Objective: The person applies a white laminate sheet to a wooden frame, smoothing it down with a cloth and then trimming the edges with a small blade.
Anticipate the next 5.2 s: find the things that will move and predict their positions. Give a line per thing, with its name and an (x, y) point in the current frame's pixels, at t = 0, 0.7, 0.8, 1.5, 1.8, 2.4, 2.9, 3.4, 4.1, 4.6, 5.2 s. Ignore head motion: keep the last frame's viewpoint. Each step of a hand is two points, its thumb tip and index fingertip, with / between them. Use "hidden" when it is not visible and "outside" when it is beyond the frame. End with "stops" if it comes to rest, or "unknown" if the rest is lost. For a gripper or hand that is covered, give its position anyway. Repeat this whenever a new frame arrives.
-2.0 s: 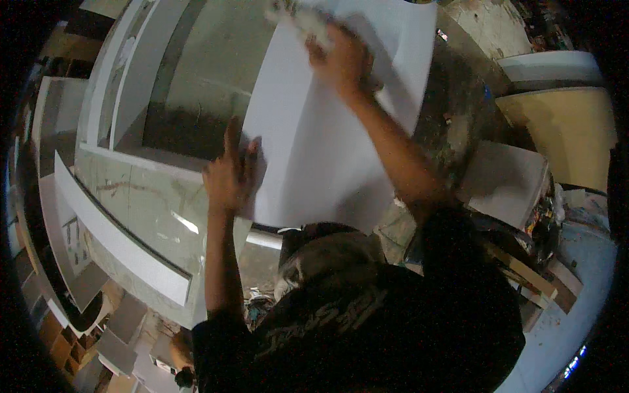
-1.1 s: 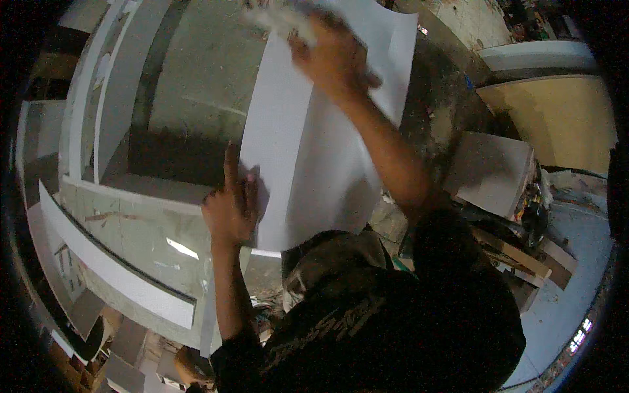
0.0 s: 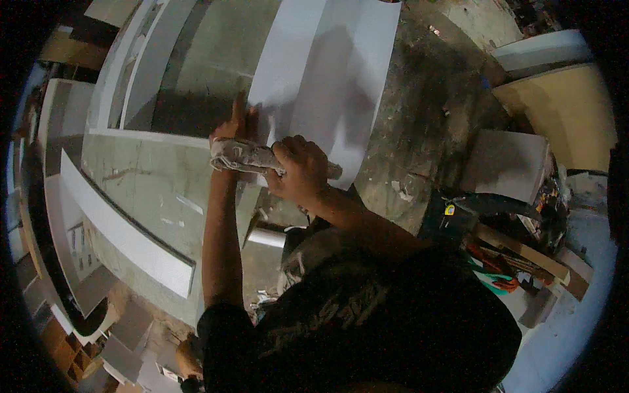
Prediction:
dirty white rolled cloth: (261, 159) (258, 136) (258, 133) (256, 111) (256, 117) (258, 130) (260, 142) (291, 13) outside (475, 29) outside
left hand: (254, 114)/(240, 96) (257, 121)/(232, 97) (257, 120)/(233, 95) (261, 127)/(236, 95) (262, 121)/(232, 93) (254, 125)/(228, 93) (256, 102)/(230, 80) (280, 128)/(227, 83) (292, 95)/(238, 48) (308, 5)/outside (303, 15)/(268, 5)
right hand: (271, 169)/(275, 151) outside outside (273, 111)/(277, 94) (308, 3)/outside outside (275, 157)/(280, 139) (293, 25)/(304, 11) outside (473, 27)/(468, 27) outside

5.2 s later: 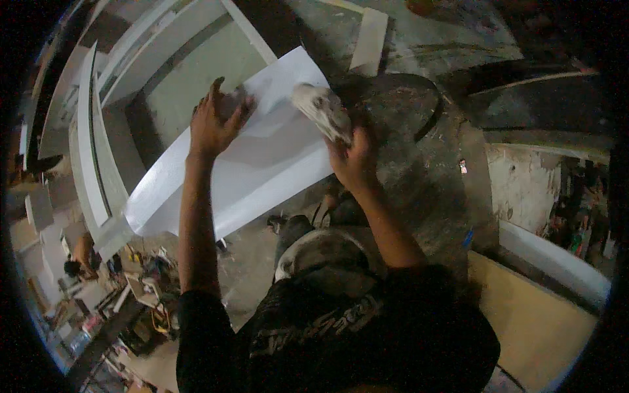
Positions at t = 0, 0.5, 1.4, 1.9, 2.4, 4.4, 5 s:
dirty white rolled cloth: (326, 113) (282, 67) (273, 92) (268, 93) (272, 100) (273, 74) (287, 76)
left hand: (249, 113)/(227, 81) (257, 84)/(249, 78) (262, 89)/(249, 75) (270, 102)/(249, 84) (260, 90)/(247, 86) (263, 82)/(252, 76) (267, 85)/(249, 75)
right hand: (331, 131)/(343, 113) (303, 81)/(302, 57) (290, 93)/(282, 73) (291, 91)/(283, 69) (286, 95)/(281, 68) (282, 67)/(278, 53) (288, 77)/(282, 59)

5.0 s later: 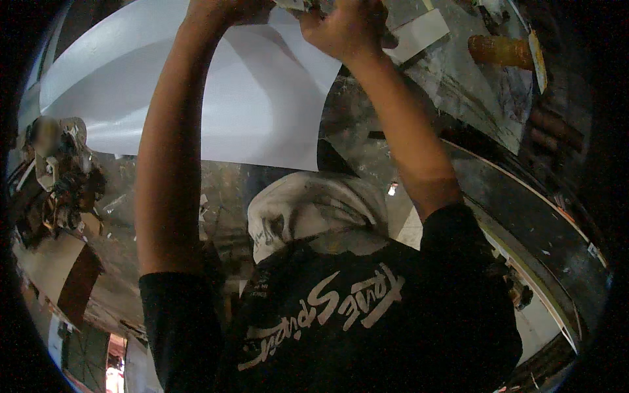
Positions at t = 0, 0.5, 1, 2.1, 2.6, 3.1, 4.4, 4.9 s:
dirty white rolled cloth: (300, 4) (310, 14) hidden outside (277, 2) (273, 12) outside outside
left hand: (268, 2)/outside outside outside outside outside outside outside outside
right hand: (301, 6)/outside (308, 11)/outside outside outside (292, 13)/outside (298, 30)/(312, 5) outside outside

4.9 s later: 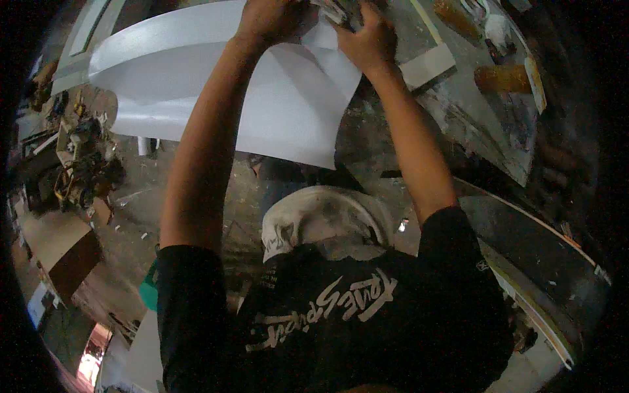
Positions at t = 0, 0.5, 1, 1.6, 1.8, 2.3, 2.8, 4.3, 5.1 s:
dirty white rolled cloth: (336, 12) (332, 44) (276, 34) (132, 53) (113, 60) (110, 74) (217, 55) (109, 73) (98, 137)
left hand: (300, 20)/(290, 13) (240, 46)/outside (151, 62)/(141, 36) (117, 78)/(103, 51) (110, 79)/(97, 50) (127, 10)/(141, 0) (144, 10)/(157, 4) outside (124, 69)/(131, 34)
right hand: (345, 23)/(359, 0) (312, 52)/(340, 50) (258, 42)/(283, 39) (128, 75)/(134, 63) (113, 81)/(117, 69) (107, 89)/(110, 79) (201, 72)/(219, 65) (106, 92)/(108, 84) (92, 127)/(101, 133)

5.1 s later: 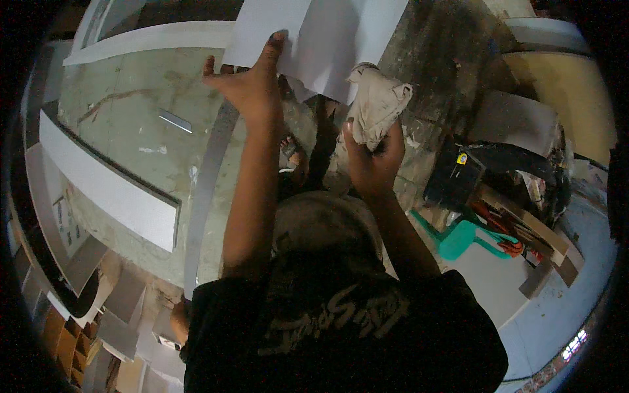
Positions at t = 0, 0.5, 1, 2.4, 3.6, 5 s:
dirty white rolled cloth: (374, 110) (364, 108) (379, 88) (387, 105) (247, 20) (218, 43)
left hand: (285, 39)/(214, 58) (301, 36)/(216, 53) (269, 32)/(218, 9) (225, 26)/(193, 12) (287, 55)/(230, 39) (235, 40)/(193, 36)
right hand: (347, 126)/(367, 107) (341, 124)/(363, 107) (351, 99)/(365, 84) (363, 136)/(383, 103) outside/(269, 0) outside

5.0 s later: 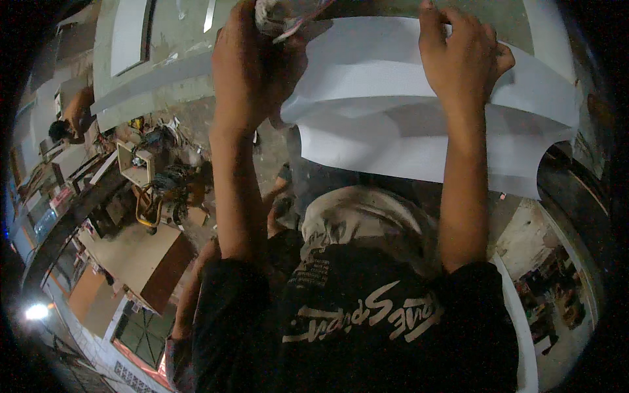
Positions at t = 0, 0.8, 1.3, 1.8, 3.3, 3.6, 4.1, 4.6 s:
dirty white rolled cloth: (283, 16) (299, 66) (264, 29) (274, 50) (282, 57) (305, 74) (294, 70) (280, 62)
left hand: (297, 31)/outside (300, 96)/(270, 51) (277, 40)/outside (293, 74)/(246, 19) (290, 75)/(268, 25) (303, 87)/(271, 43) (303, 79)/(278, 35) (294, 67)/(255, 24)

